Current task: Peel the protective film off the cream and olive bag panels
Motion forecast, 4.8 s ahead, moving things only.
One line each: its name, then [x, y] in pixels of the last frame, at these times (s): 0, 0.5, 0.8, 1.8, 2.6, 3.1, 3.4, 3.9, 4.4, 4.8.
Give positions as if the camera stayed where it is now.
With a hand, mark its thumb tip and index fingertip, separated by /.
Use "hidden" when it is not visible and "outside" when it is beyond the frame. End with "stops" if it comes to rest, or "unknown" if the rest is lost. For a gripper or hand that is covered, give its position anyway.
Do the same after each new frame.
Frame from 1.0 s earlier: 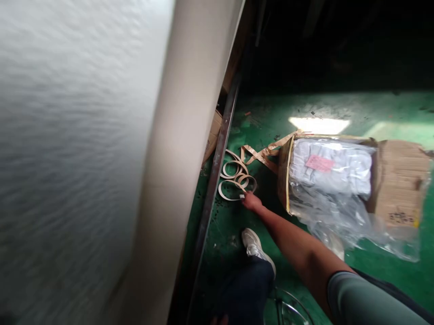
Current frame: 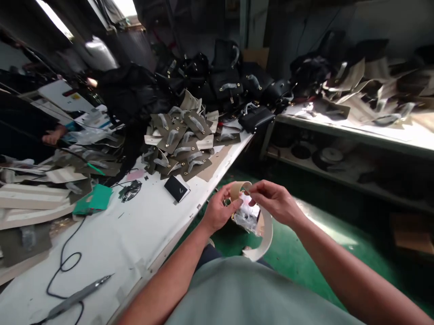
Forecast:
long beige tape strip: [252, 200] [228, 203] [203, 208] [157, 200] [171, 196] [175, 195] [170, 194] [167, 205] [157, 204] [146, 194]
left hand: [241, 200]/[237, 183] [239, 240]/[234, 217] [207, 224]/[209, 213] [157, 198]/[153, 181] [166, 199]/[166, 182] [171, 200]/[171, 184] [167, 201]/[168, 186] [162, 196]/[173, 198] [159, 191]/[168, 197] [144, 188]/[157, 191]
right hand: [250, 195]/[248, 195] [221, 183]/[224, 186] [209, 192]/[209, 190] [144, 198]/[150, 201] [162, 195]/[169, 196] [166, 197]/[176, 200] [167, 193]/[175, 197] [166, 198]/[174, 202] [163, 201]/[153, 196] [154, 194]/[152, 193]

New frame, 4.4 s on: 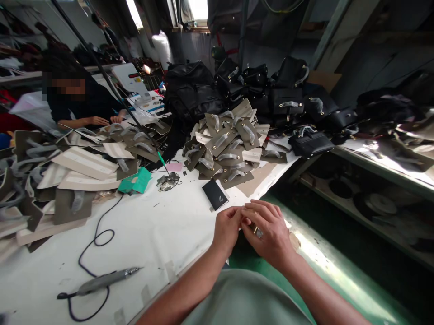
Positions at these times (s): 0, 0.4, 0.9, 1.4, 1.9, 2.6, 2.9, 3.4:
long beige tape strip: [244, 222] [227, 205] [251, 189] [255, 173] [234, 152] [250, 167] [245, 169] [239, 171]
olive and cream bag panel with handle: [205, 162] [205, 162] [205, 162] [206, 163] [221, 149] [228, 162] [227, 168] [226, 169]
left hand: [245, 207]/[249, 215] [224, 197]/[231, 202] [213, 170]/[215, 165] [209, 149]/[212, 149] [214, 132]/[215, 133] [227, 142]/[223, 142] [225, 149]/[224, 148] [221, 155]/[223, 154]
right hand: [249, 220]/[242, 212] [231, 205]/[228, 203] [254, 176]/[252, 182] [256, 168]/[254, 175] [227, 135]/[228, 140] [227, 145]/[229, 147] [225, 153]/[228, 157] [222, 160]/[228, 167]

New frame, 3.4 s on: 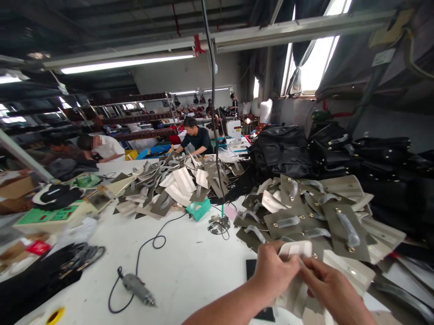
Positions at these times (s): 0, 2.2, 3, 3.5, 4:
long beige tape strip: [324, 311] [262, 261] [233, 256] [223, 257] [217, 258]
olive and cream bag panel with handle: [297, 275] [216, 214] [209, 222] [214, 214] [216, 213]
left hand: [296, 257]/[300, 256] [207, 212]/[208, 207] [201, 218]/[203, 221] [206, 213]/[203, 215] [206, 212]/[205, 215]
right hand: [296, 265]/[302, 280] [253, 248]/[258, 258] [210, 232]/[216, 237] [210, 234]/[214, 243] [217, 259]/[218, 262]

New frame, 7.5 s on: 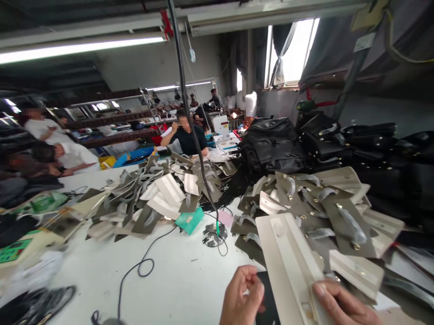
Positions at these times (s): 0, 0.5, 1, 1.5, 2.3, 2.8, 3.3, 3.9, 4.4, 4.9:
olive and cream bag panel with handle: hidden [275, 292] outside outside hidden hidden outside outside outside [299, 317]
left hand: [258, 281]/[258, 273] outside outside outside unknown

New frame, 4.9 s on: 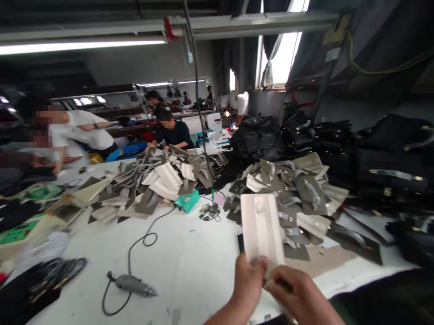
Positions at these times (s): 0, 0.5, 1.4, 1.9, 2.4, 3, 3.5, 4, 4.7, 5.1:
long beige tape strip: [270, 282] [308, 300] outside hidden outside [316, 247] [318, 234] [386, 231] outside outside
olive and cream bag panel with handle: [262, 231] [280, 230] outside hidden hidden hidden hidden hidden hidden hidden
olive and cream bag panel with handle: [354, 240] [354, 240] [354, 240] [354, 240] [354, 240] [354, 240] [354, 240] [354, 240] [376, 243] outside
left hand: [265, 253]/[260, 252] [288, 256]/[279, 249] outside unknown
right hand: [265, 292]/[275, 307] [317, 269]/[313, 271] outside unknown

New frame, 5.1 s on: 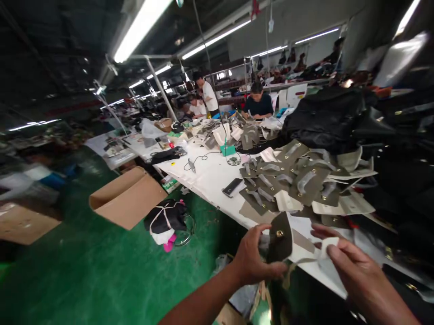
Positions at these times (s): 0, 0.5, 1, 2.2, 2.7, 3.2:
long beige tape strip: [325, 253] [303, 242] [311, 253] [294, 251] [281, 264] [265, 265]
olive and cream bag panel with handle: [279, 238] [282, 251] [284, 252] [266, 245] [253, 236] [234, 218]
left hand: [288, 271]/[273, 227] [282, 243]/[277, 226] [276, 230]/[270, 222] [249, 218]/[246, 214] [269, 258]/[267, 251] [252, 244]/[252, 237]
right hand: [322, 244]/[319, 251] [294, 222]/[292, 228] [298, 230]/[304, 239] [284, 244]/[290, 253] [265, 228]/[274, 239] [256, 244]/[272, 256]

